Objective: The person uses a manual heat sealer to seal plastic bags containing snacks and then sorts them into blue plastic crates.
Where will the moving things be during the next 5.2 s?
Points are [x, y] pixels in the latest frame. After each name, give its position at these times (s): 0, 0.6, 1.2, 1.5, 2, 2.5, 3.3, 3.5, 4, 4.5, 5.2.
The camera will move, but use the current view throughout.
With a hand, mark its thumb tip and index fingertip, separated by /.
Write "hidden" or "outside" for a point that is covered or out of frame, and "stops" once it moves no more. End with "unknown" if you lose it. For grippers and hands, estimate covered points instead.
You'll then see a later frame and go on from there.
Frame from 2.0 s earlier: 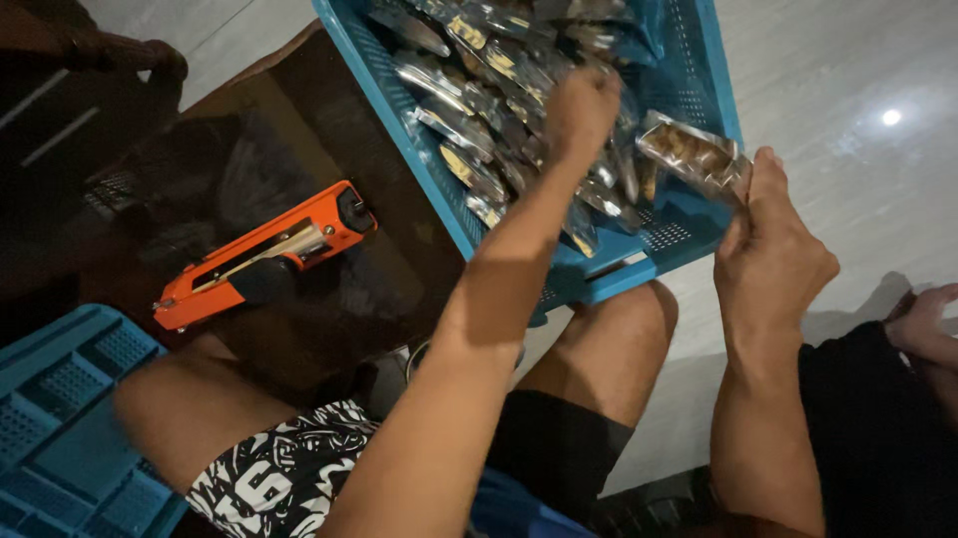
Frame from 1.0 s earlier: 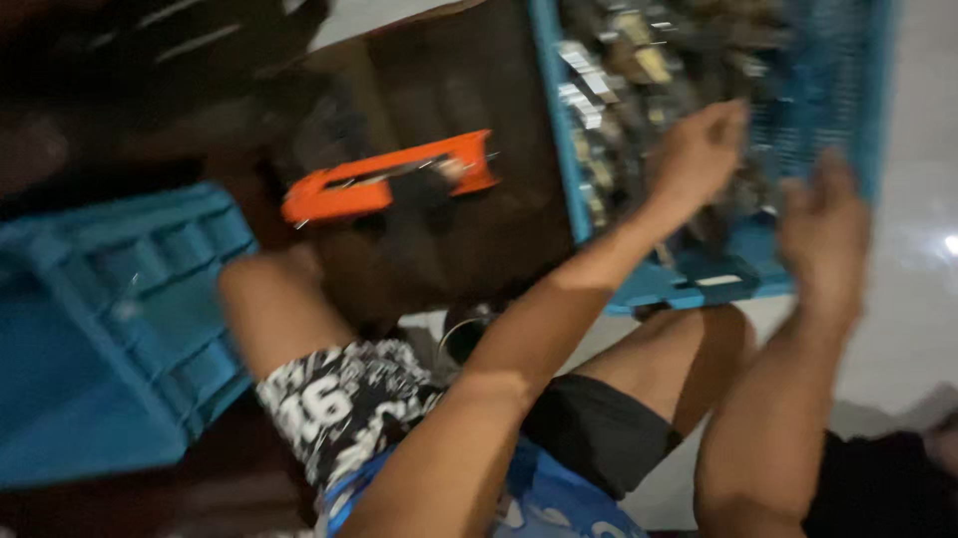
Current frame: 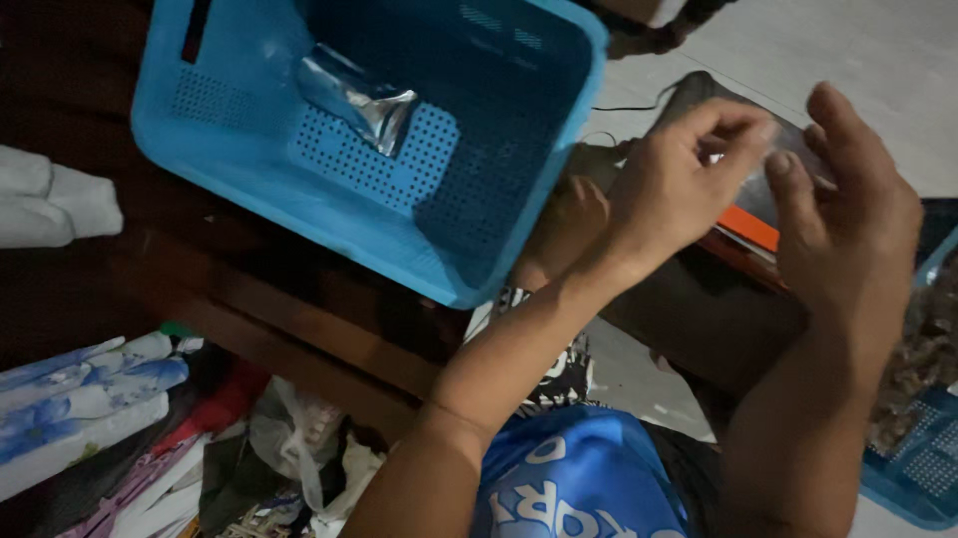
foil snack pouch: [356, 99] [356, 99] [338, 91] [325, 70] outside outside [804, 359] [808, 331] [785, 310] stops
orange heat sealer: [744, 239] [744, 239] [744, 239] [744, 239] [744, 239] [744, 239] [744, 239] [772, 235] [753, 229] stops
left hand: [766, 140]/[763, 131] [493, 73]/[497, 66] [409, 127]/[396, 108] [399, 78]/[386, 76] outside [881, 169]/[884, 135] [793, 368]/[772, 334] [807, 338]/[777, 309] [790, 309]/[754, 283] [792, 313]/[753, 285] [788, 320]/[763, 289]
right hand: [777, 155]/[832, 92] [518, 89]/[510, 36] [496, 96]/[485, 29] [485, 96]/[486, 35] [507, 139]/outside [788, 285]/[862, 219] outside [957, 296]/outside [903, 281]/[941, 271] [879, 280]/[932, 272] [872, 280]/[925, 276]

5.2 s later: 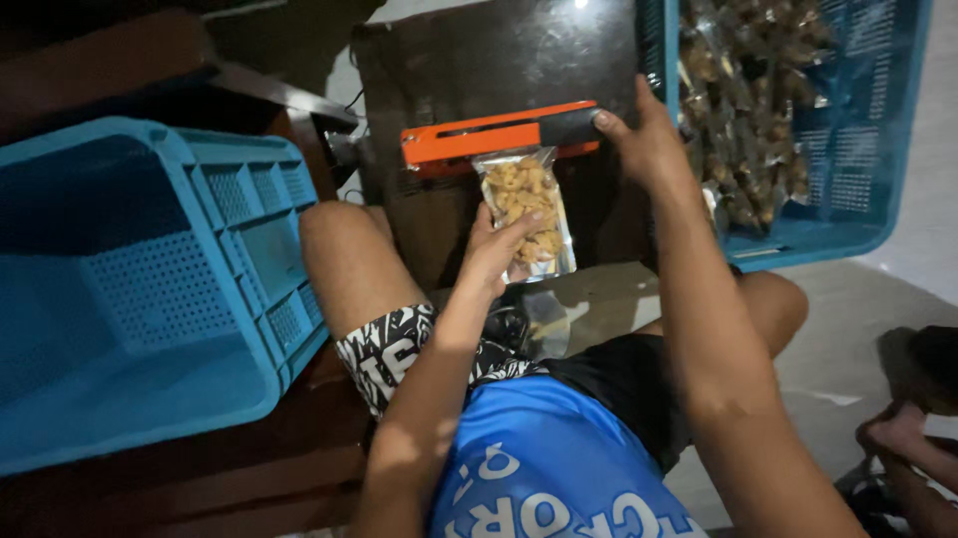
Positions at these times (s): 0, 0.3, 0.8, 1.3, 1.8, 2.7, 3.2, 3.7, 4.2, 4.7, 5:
foil snack pouch: [525, 214] [525, 214] [524, 215] [520, 217] [518, 215] [540, 279] [594, 253] [835, 165] [847, 165] [841, 171] [830, 162]
left hand: [538, 215]/[517, 196] [540, 215]/[520, 195] [538, 216]/[518, 198] [534, 216]/[512, 199] [532, 214]/[511, 193] [552, 290]/[534, 255] [586, 303]/[568, 226] [777, 160]/[752, 117] [793, 162]/[790, 152] [797, 158]/[794, 164] [796, 149]/[795, 151]
right hand: [597, 118]/[645, 75] [596, 120]/[643, 82] [592, 120]/[641, 80] [587, 123]/[637, 83] [583, 120]/[633, 78] [579, 195]/[582, 170] [632, 228]/[625, 220] [925, 190]/[941, 150] [910, 193]/[919, 159] [898, 183]/[898, 152] [864, 158]/[867, 147]

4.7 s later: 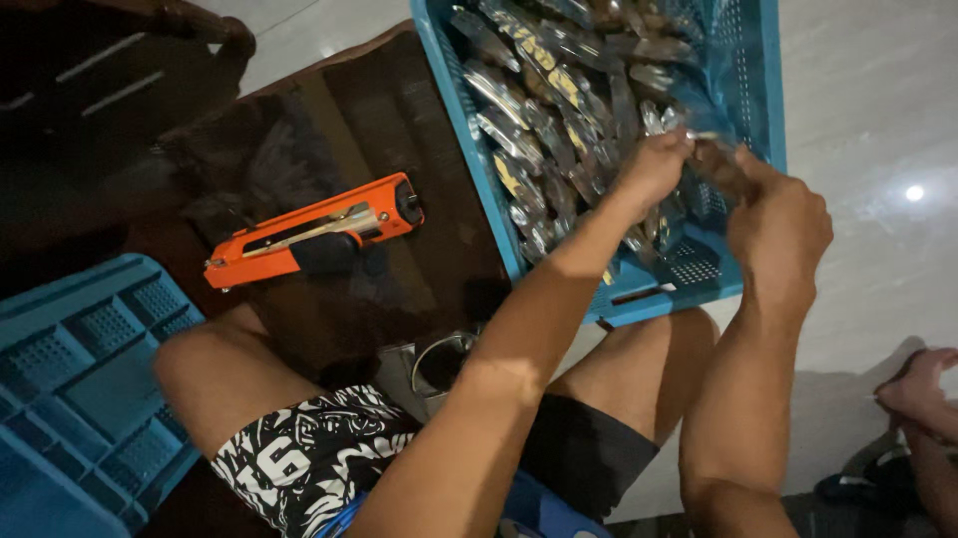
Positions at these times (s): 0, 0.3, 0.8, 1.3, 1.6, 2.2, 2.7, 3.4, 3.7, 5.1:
foil snack pouch: [716, 161] [704, 153] [704, 152] [691, 154] [664, 145] hidden hidden hidden hidden hidden
empty blue plastic crate: [82, 400] [82, 400] [82, 400] [82, 400] [82, 400] [82, 400] [82, 400] [82, 400] [82, 400] [84, 436]
left hand: [686, 144]/[692, 147] [683, 134]/[691, 132] [673, 139]/[642, 163] [650, 158]/[635, 170] [647, 153]/[636, 166] [642, 190]/[643, 179] [483, 242]/[521, 230] [123, 436]/[140, 401] outside/[25, 473] [43, 529]/outside
right hand: [746, 186]/[740, 148] [705, 162]/[712, 144] [730, 176]/[740, 136] [716, 166]/[722, 164] [684, 126]/[689, 134] [661, 145]/[708, 108] [626, 194]/[691, 132] [315, 349]/[332, 273] [132, 397]/[92, 327] [94, 436]/[134, 352]

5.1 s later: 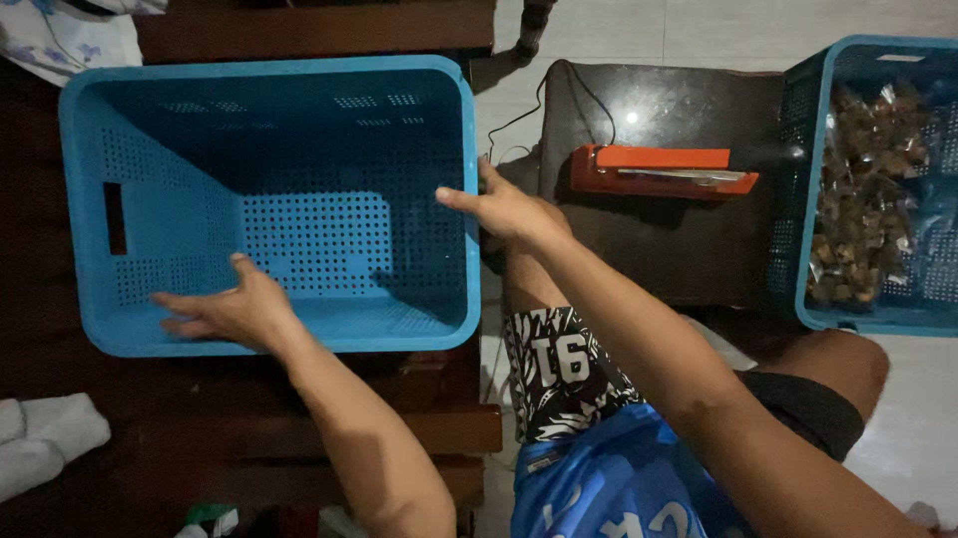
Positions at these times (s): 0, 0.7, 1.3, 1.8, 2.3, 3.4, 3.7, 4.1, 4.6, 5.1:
empty blue plastic crate: [272, 206] [272, 198] [296, 126] [673, 68] outside outside outside outside outside outside
left hand: [238, 262]/[154, 295] [189, 324]/[154, 309] [211, 320]/[158, 293] [551, 185]/[489, 115] outside outside outside outside outside outside
right hand: [437, 191]/[484, 148] [448, 205]/[459, 163] [560, 186]/[577, 74] outside outside outside outside outside outside outside

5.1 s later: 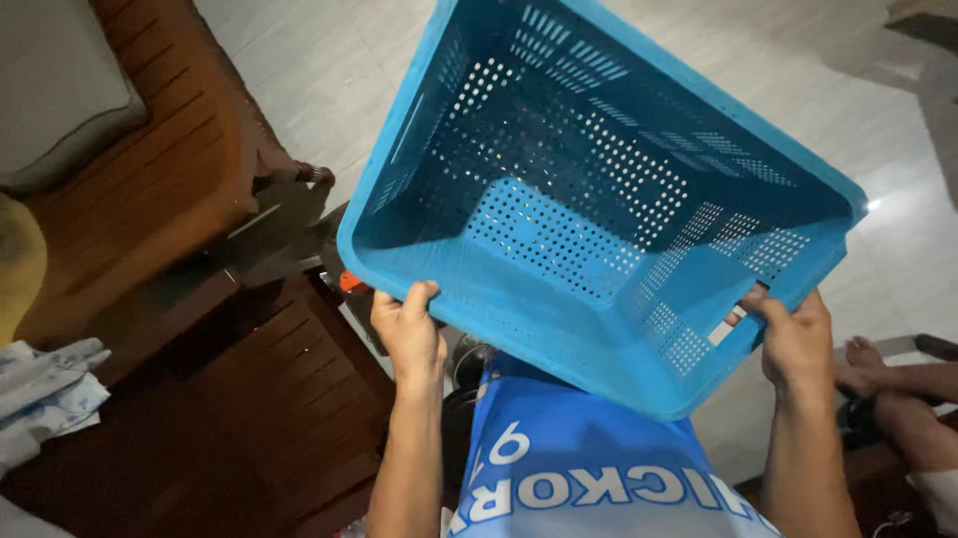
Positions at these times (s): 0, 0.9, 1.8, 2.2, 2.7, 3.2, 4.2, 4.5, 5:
empty blue plastic crate: [591, 202] [684, 135] [711, 72] [682, 87] [663, 92] [510, 169] stops
left hand: [430, 282]/[417, 273] [548, 130]/[543, 113] [637, 32]/[614, 28] [628, 43]/[597, 49] [625, 57]/[585, 61] [651, 16]/[650, 16] outside outside outside
right hand: [754, 294]/[760, 271] [812, 257]/[819, 238] [789, 172]/[797, 157] [770, 163]/[780, 146] [757, 162]/[764, 152] [911, 38]/[873, 29] outside outside outside

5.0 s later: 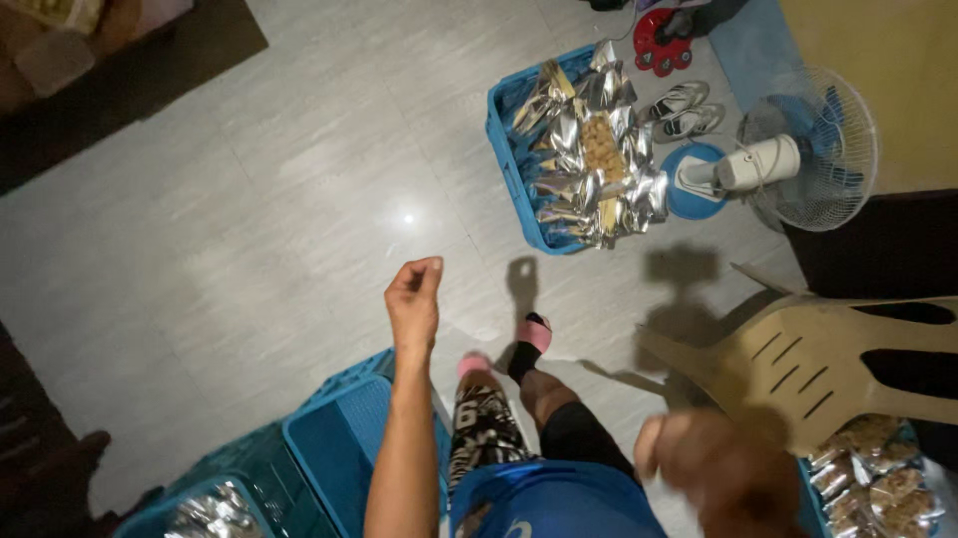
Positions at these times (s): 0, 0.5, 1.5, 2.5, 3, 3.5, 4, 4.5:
blue crate heaped with foil pouches: [576, 152] [576, 152] [609, 158] [574, 195] [487, 343] [458, 370] [390, 408] [379, 478]
left hand: [435, 263]/[438, 264] [524, 188]/[526, 192] [577, 95]/[566, 123] [442, 241]/[463, 255] [460, 493]/[491, 469] outside/[509, 512] outside/[467, 530] outside
right hand: [701, 482]/[679, 488] [658, 321]/[655, 329] [667, 302]/[663, 305] [696, 92]/[694, 101] [506, 150]/[510, 162] [429, 189]/[428, 191] [323, 252]/[330, 254] [303, 331]/[316, 326]

